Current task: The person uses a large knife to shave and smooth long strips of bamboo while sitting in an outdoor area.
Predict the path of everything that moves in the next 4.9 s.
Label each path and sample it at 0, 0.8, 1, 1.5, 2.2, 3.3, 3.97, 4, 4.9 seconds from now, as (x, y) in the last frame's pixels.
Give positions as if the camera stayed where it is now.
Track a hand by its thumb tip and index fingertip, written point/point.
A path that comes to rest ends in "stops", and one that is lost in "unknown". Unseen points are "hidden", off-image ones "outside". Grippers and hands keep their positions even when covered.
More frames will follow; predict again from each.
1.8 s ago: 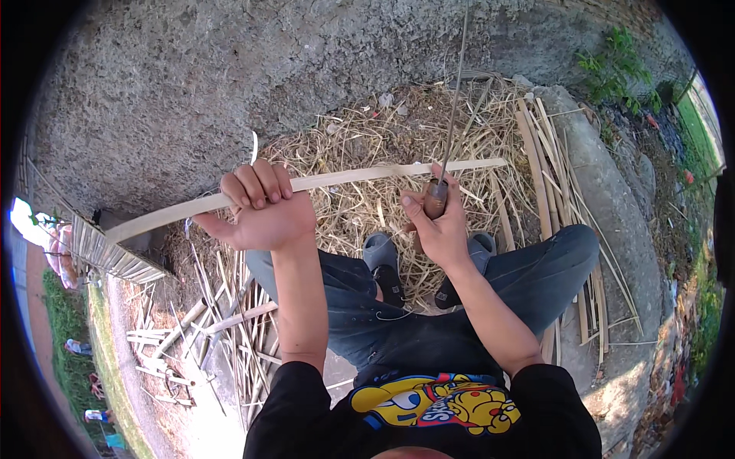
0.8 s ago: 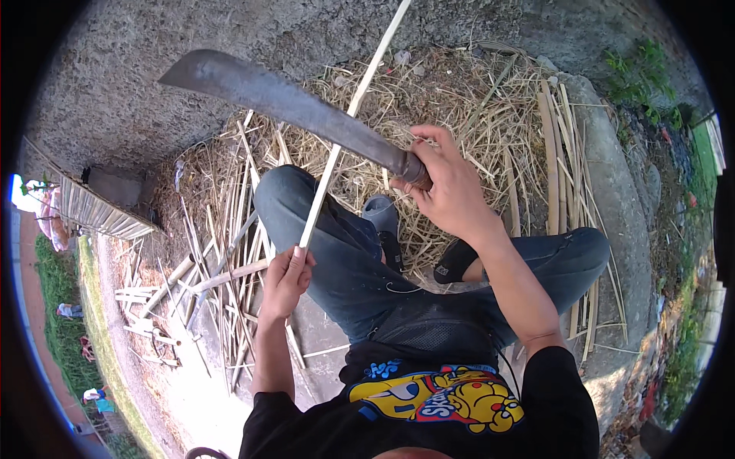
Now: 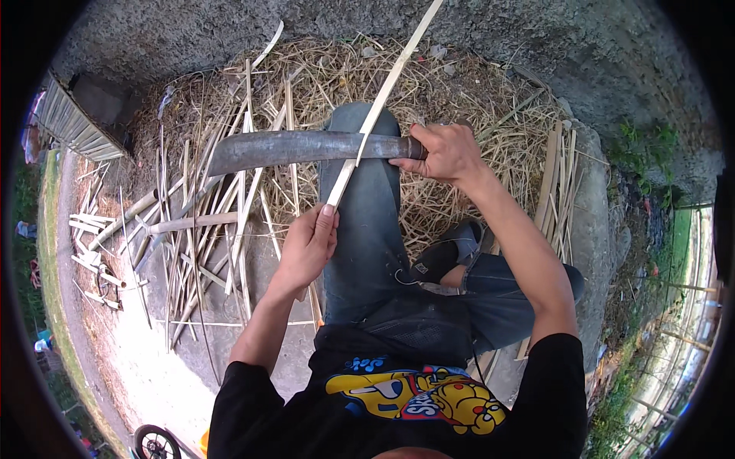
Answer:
large knife with wooden handle: (327, 146) (349, 102) (321, 164) (331, 163) (459, 91) (457, 25) (495, 2) (501, 9) (602, 106)
long pale bamboo strip: (377, 109) (386, 89) (392, 84) (392, 93) (379, 104) (388, 91) (391, 95) (393, 94) (351, 74)
left hand: (327, 206)/(333, 231) (309, 212)/(313, 237) (307, 211)/(310, 236) (290, 228)/(287, 260) (272, 245)/(271, 273) (280, 224)/(275, 254) (274, 224)/(265, 249) (273, 224)/(265, 249) (254, 222)/(252, 244)
right hand: (398, 154)/(424, 132) (403, 132)/(427, 136) (378, 173)/(408, 154) (390, 166)/(419, 149) (459, 103)/(459, 140) (469, 72)/(475, 103) (504, 47)/(512, 80) (506, 44)/(509, 79) (596, 109)/(578, 117)

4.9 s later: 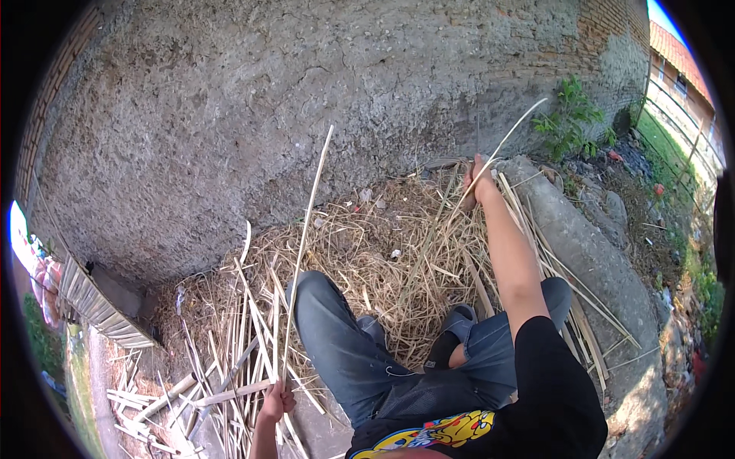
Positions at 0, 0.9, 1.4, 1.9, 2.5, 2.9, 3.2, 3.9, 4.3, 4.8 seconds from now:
large knife with wooden handle: (478, 143) (391, 151) (406, 158) (399, 169) (417, 158) (418, 174) (428, 185) (416, 205) (416, 201) (429, 175)
long pale bamboo strip: (301, 250) (329, 268) (334, 272) (340, 274) (355, 269) (363, 267) (362, 267) (372, 275) (368, 264) (361, 252)
left hand: (277, 374)/(281, 391) (272, 372)/(273, 387) (262, 370)/(260, 385) (260, 373)/(256, 387) (269, 365)/(263, 380) (268, 369)/(262, 383) (270, 366)/(263, 381) (269, 367)/(261, 382) (276, 362)/(268, 378) (277, 348)/(270, 366)
right hand: (477, 150)/(468, 169) (415, 172)/(412, 188) (426, 173)/(429, 195) (423, 186)/(423, 209) (430, 180)/(430, 202) (440, 195)/(441, 216) (445, 202)/(444, 223) (433, 221)/(434, 242) (433, 222)/(434, 243) (430, 207)/(427, 226)

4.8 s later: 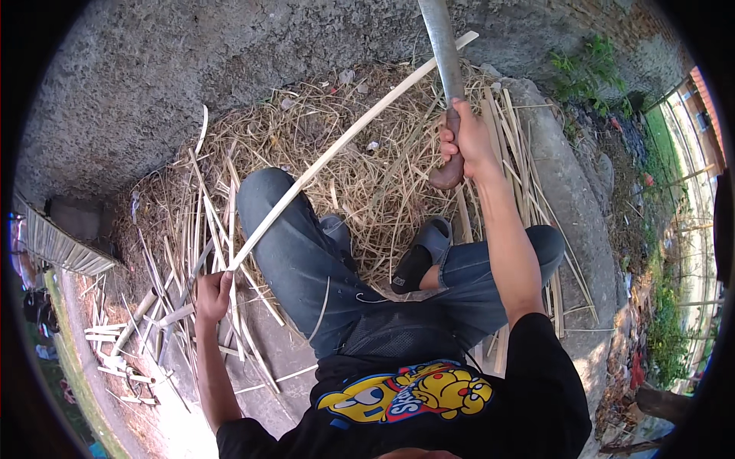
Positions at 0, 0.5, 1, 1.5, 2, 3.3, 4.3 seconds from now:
large knife with wooden handle: (449, 69) (407, 99) (352, 131) (304, 184) (415, 64) (433, 93) (390, 115)
long pale bamboo strip: (338, 145) (350, 142) (351, 131) (356, 149) (331, 158) (334, 164) (332, 146)
left hand: (231, 266)/(225, 287) (240, 259)/(232, 280) (251, 252)/(245, 274) (264, 247)/(256, 271) (241, 277)/(236, 291) (220, 280)/(214, 286) (236, 258)/(229, 267)
right hand: (441, 107)/(433, 129) (417, 129)/(413, 154) (383, 151)/(383, 175) (340, 197)/(348, 221) (429, 86)/(424, 111) (448, 120)/(446, 142) (408, 142)/(407, 166)

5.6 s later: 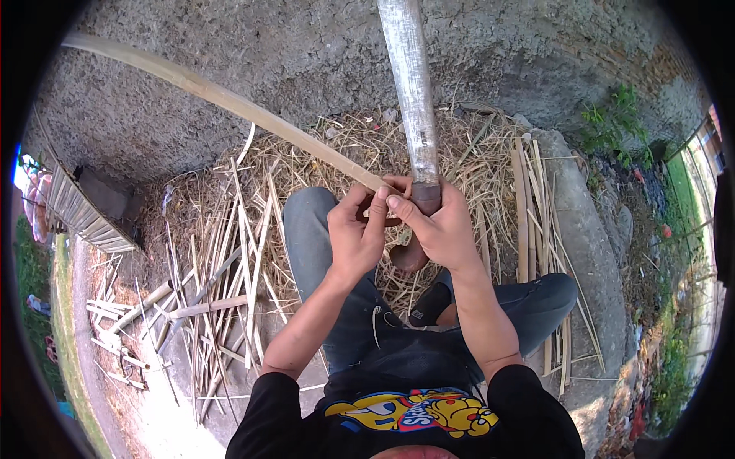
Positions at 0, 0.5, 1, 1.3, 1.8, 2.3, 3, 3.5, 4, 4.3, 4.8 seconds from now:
large knife with wooden handle: (418, 120) (424, 162) (341, 194) (310, 236) (324, 249) (324, 224) (346, 181) (491, 113) (334, 191) (377, 145) (328, 226)
long pale bamboo strip: (235, 103) (298, 218) (359, 196) (362, 195) (351, 198) (328, 211) (345, 209) (324, 213) (351, 191) (345, 207) (366, 202)
left hand: (383, 188)/(387, 185) (281, 214)/(270, 187) (298, 267)/(287, 276) (308, 269)/(299, 279) (299, 274)/(293, 287) (286, 300)/(281, 295) (289, 305)/(284, 313) (253, 330)/(251, 336) (276, 294)/(271, 300) (269, 307)/(264, 312) (283, 301)/(277, 307)
right hand: (394, 198)/(399, 188) (430, 230)/(438, 215) (386, 236)/(400, 221) (343, 263)/(363, 247) (373, 243)/(381, 212) (370, 248)/(385, 224) (375, 205)/(401, 199) (484, 120)/(494, 143) (369, 223)/(392, 225) (395, 184)/(415, 185) (370, 236)/(395, 227)

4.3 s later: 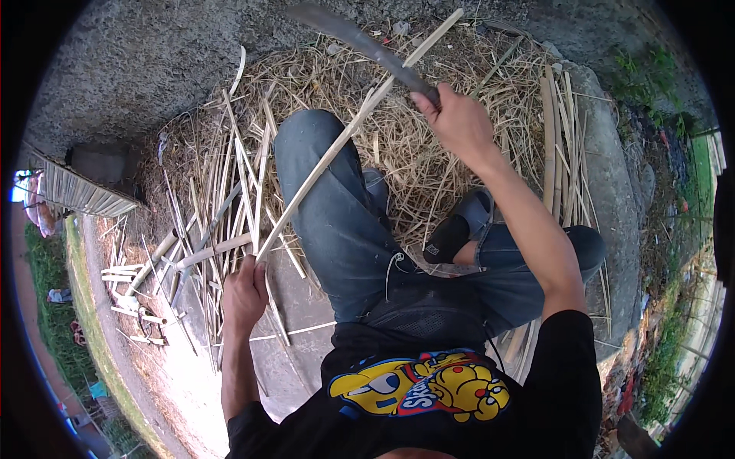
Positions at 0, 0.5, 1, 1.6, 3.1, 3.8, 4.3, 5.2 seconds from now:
large knife with wooden handle: (385, 59) (325, 158) (344, 119) (309, 155) (572, 50) (490, 41) (470, 45) (504, 73)
long pale bamboo strip: (348, 132) (373, 126) (364, 130) (356, 119) (341, 116) (353, 124) (341, 142) (348, 132)
left hand: (264, 257)/(260, 263) (279, 248)/(273, 257) (275, 261)/(270, 271) (270, 251)/(265, 263) (244, 270)/(243, 275) (243, 249)/(241, 264) (238, 259)/(238, 270) (231, 259)/(227, 271)
right hand: (408, 105)/(434, 106) (378, 169)/(408, 156) (394, 143)/(424, 127) (370, 156)/(402, 143) (555, 52)/(554, 79) (516, 93)/(513, 113) (498, 86)/(513, 99) (520, 105)/(506, 125)

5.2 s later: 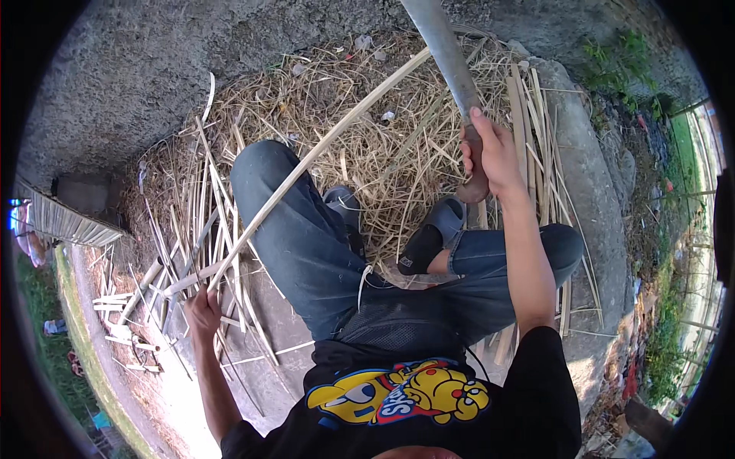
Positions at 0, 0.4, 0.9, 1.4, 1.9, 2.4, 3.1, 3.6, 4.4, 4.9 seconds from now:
large knife with wooden handle: (456, 78) (365, 116) (328, 142) (344, 139) (378, 134) (374, 128) (345, 156) (423, 91) (322, 160) (422, 90)
long pale bamboo strip: (312, 154) (325, 151) (332, 147) (333, 141) (353, 165) (342, 144) (348, 155) (343, 148) (345, 132) (115, 106)
left hand: (210, 285)/(207, 297) (214, 271)/(209, 282) (220, 263)/(216, 278) (245, 248)/(234, 264) (278, 240)/(262, 255) (268, 222)/(251, 237) (265, 230)/(247, 243) (263, 233)/(248, 246) (269, 224)/(257, 244) (141, 201)/(158, 205)
right hand: (475, 109)/(463, 131) (409, 137)/(417, 167) (375, 160)/(385, 190) (371, 174)/(377, 203) (392, 160)/(388, 190) (383, 140)/(376, 170) (359, 174)/(360, 207) (421, 114)/(411, 141) (347, 175)/(353, 204) (411, 119)/(394, 156)

